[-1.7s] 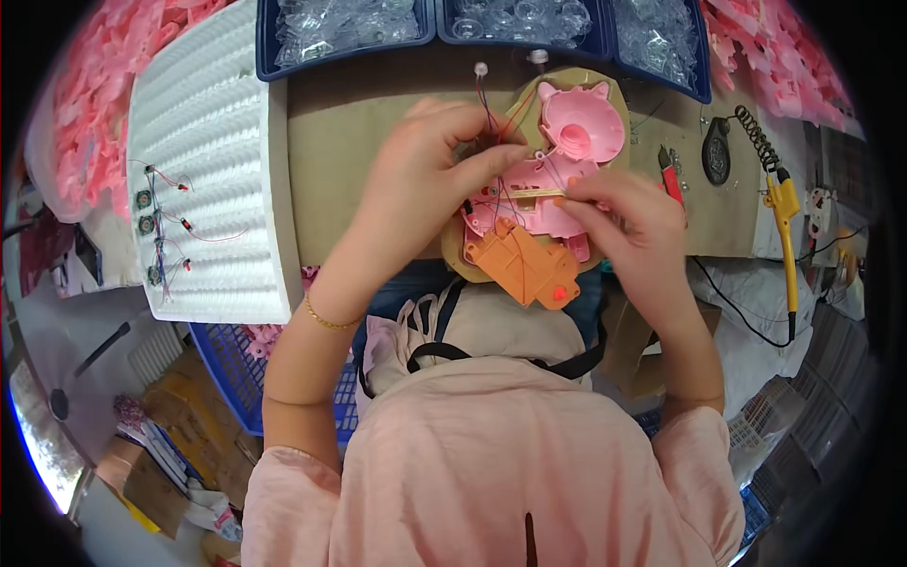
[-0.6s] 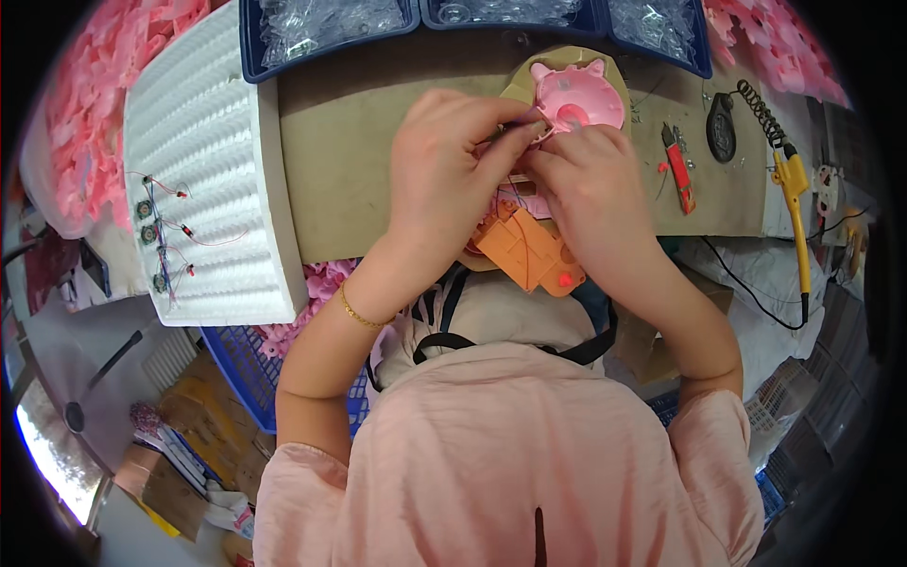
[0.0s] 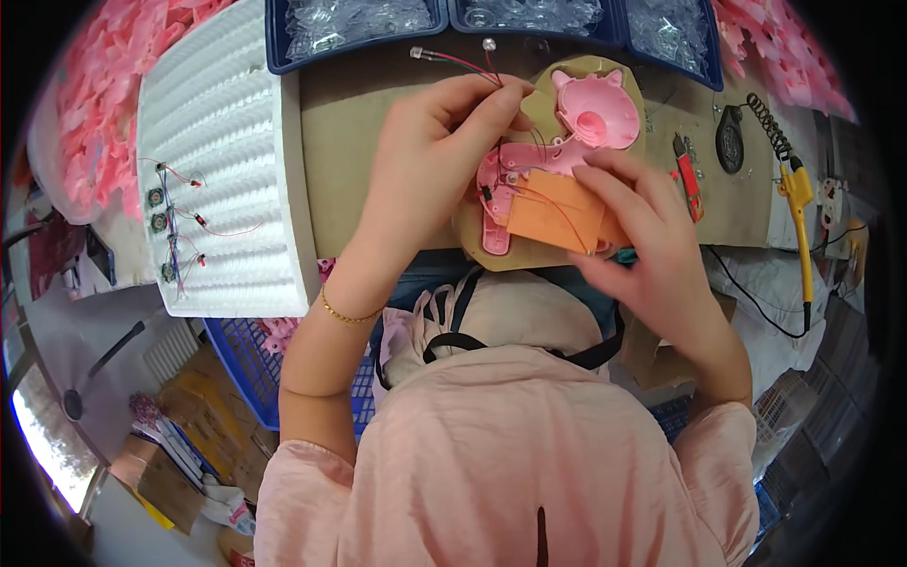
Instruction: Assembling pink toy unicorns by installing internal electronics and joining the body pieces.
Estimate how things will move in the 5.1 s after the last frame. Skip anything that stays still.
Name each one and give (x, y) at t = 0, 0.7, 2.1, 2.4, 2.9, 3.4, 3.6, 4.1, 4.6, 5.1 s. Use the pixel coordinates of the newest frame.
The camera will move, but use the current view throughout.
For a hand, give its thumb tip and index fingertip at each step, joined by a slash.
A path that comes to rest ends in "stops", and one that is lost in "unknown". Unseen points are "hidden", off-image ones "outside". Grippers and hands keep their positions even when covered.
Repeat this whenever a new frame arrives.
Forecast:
orange gearbox: (560, 213) (555, 195) (574, 182) stops
wire harness with speaker and LEDs: (496, 92) (499, 125) (544, 128) (542, 120) (567, 137) (567, 147) (561, 143) (566, 144) (576, 178) (590, 162)
left hand: (516, 101)/(523, 91) (468, 244)/(494, 206) (537, 168)/(528, 151) (545, 162)/(538, 145) (538, 158)/(530, 143) (546, 170)/(543, 151) (539, 162)/(535, 143) (541, 158)/(533, 147) (536, 237)/(555, 195) (586, 235)/(601, 194)
right hand: (588, 253)/(584, 174) (592, 230)/(565, 152) (601, 102)/(575, 73) (566, 109)/(551, 88) (611, 127)/(607, 103) (595, 139)/(590, 118) (592, 131)/(594, 112) (580, 212)/(586, 194) (602, 260)/(602, 232) (651, 226)/(652, 217)

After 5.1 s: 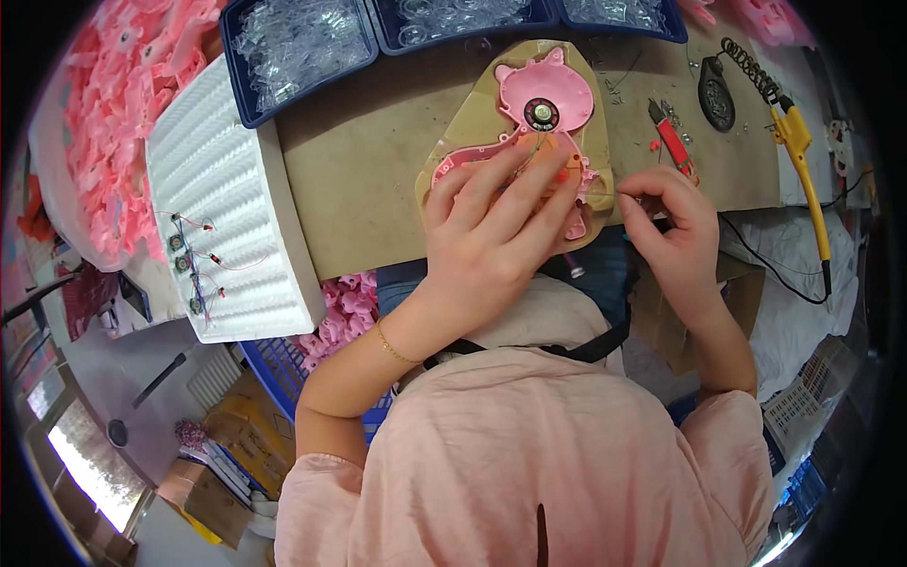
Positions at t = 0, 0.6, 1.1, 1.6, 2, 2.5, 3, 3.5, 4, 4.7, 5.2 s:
wire harness with speaker and LEDs: (539, 149) (506, 173) (501, 179) (502, 182) (498, 173) (499, 177) (500, 181) (500, 181) (500, 181) (500, 181) (522, 181)
pink unicorn shell half with eye: hidden hidden hidden hidden hidden hidden hidden (161, 162) (450, 178) (365, 170) (450, 147)
clear plastic dome: hidden hidden hidden hidden hidden hidden hidden (617, 196) (606, 192) (592, 186) hidden
left hand: (556, 223)/(559, 179) (522, 238)/(542, 206) (519, 246)/(531, 215) (522, 250)/(538, 212) (526, 251)/(536, 212) (517, 257)/(547, 208) (206, 45)/(198, 51) (151, 177)/(153, 134) (429, 258)/(406, 168) (342, 226)/(353, 164) (457, 203)/(436, 170)
right hand: (627, 201)/(627, 192) (605, 221)/(608, 216) (599, 177)/(590, 158) (594, 190)/(593, 173) (594, 181)/(596, 163) (457, 8)/(459, 9) (449, 19)/(438, 4) (614, 223)/(616, 182) (556, 284)/(556, 164) (569, 262)/(541, 255) (548, 234)/(542, 219)

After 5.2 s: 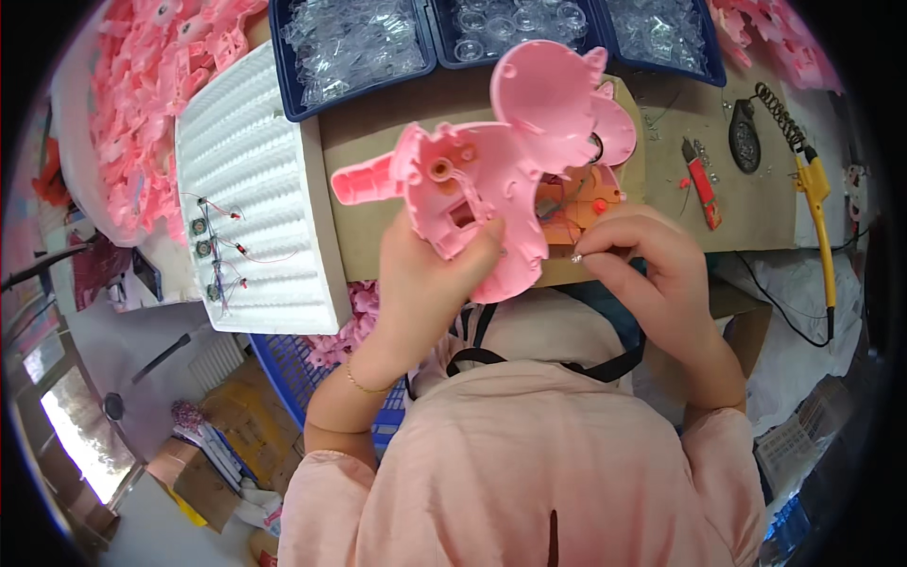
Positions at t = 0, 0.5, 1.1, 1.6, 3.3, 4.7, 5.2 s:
pink unicorn shell half with eye: (496, 170) (528, 185) (538, 175) (629, 195) (582, 172) (597, 176) (597, 176)
left hand: (498, 227)/(479, 190) (530, 249)/(506, 202) (533, 246)/(527, 193) (565, 234)/(594, 198) (566, 249)/(586, 149) (581, 245)/(600, 180) (603, 244)/(604, 161)
right hand: (581, 265)/(578, 251) (549, 238)/(555, 219) (568, 227)/(578, 215) (608, 232)/(551, 148) (605, 243)/(586, 187) (607, 35)/(605, 53) unknown

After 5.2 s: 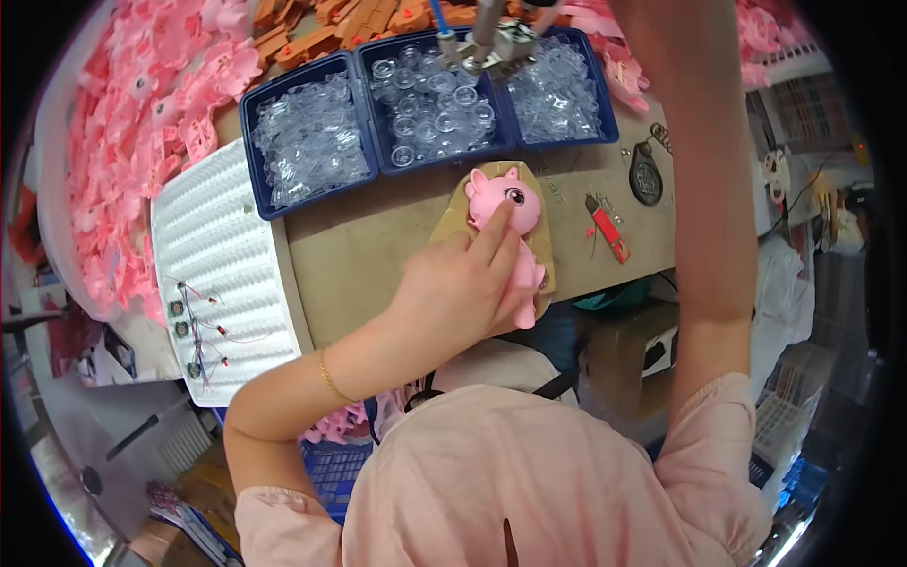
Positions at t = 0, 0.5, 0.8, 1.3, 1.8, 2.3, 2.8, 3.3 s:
black hanging power screwdriver: (496, 26) (566, 53) (613, 78) (620, 79) (755, 121) (669, 160) (776, 262) (682, 266)
left hand: (527, 298)/(520, 234) (531, 284)/(512, 214) (530, 284)/(511, 214) (532, 284)/(511, 214) (503, 272)/(513, 213) (503, 261)/(510, 213) (494, 251)/(507, 206) (495, 254)/(504, 218)

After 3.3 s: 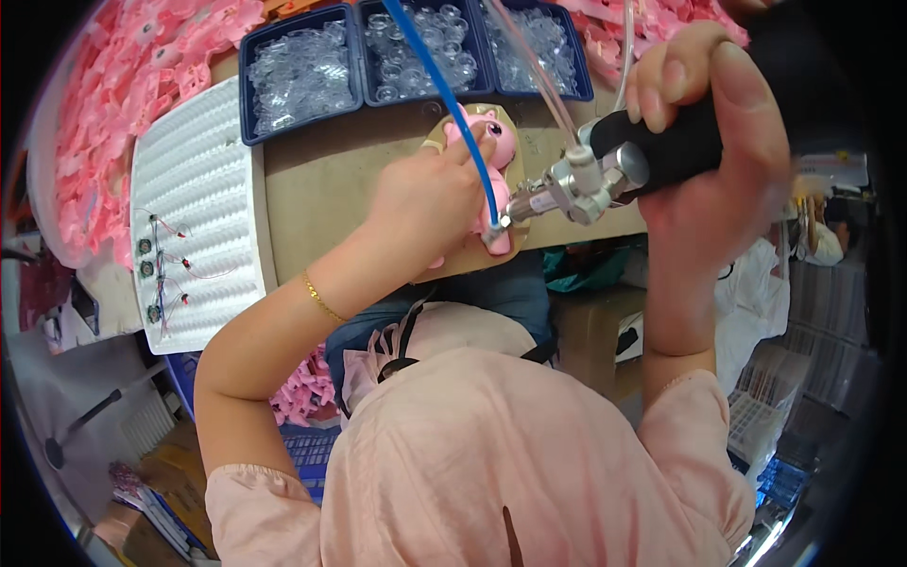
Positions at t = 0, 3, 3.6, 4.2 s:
black hanging power screwdriver: (652, 149) outside hidden hidden
left hand: (469, 190)/(479, 156) (431, 315)/(437, 291) (468, 276)/(461, 161) (438, 240)/(447, 189)
right hand: (753, 69)/(704, 85) outside (487, 258)/(480, 238) (476, 231)/(471, 197)

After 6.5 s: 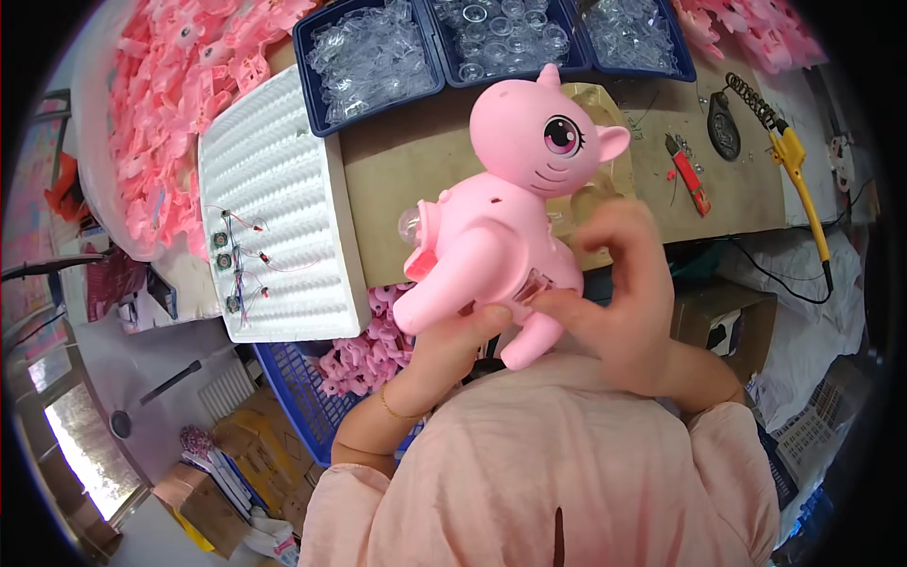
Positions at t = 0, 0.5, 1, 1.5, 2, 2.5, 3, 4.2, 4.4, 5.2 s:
pink unicorn shell half: (503, 230) (504, 259) (518, 280) (528, 257) hidden hidden hidden hidden hidden hidden
pink unicorn shell half with eye: (496, 230) (504, 257) (520, 279) (515, 255) hidden hidden hidden hidden hidden hidden
clear plastic dome: (411, 224) (428, 278) (479, 327) hidden hidden hidden hidden hidden hidden hidden
orange gearbox: hidden hidden hidden hidden hidden hidden outside (540, 241) (546, 234) (570, 276)
pink unicorn shell half: hidden hidden hidden hidden hidden hidden (722, 165) (573, 164) stops
left hand: (517, 309)/(505, 245) (531, 308)/(523, 244) (532, 311)/(514, 255) (456, 248)/(546, 248) (288, 376)/(273, 328) outside outside (524, 248)/(524, 219) (539, 245)/(531, 209) (526, 308)/(557, 245)
right hand: (534, 305)/(557, 227) (616, 215)/(583, 174) (681, 156)/(581, 161) (541, 314)/(547, 91) outside unknown

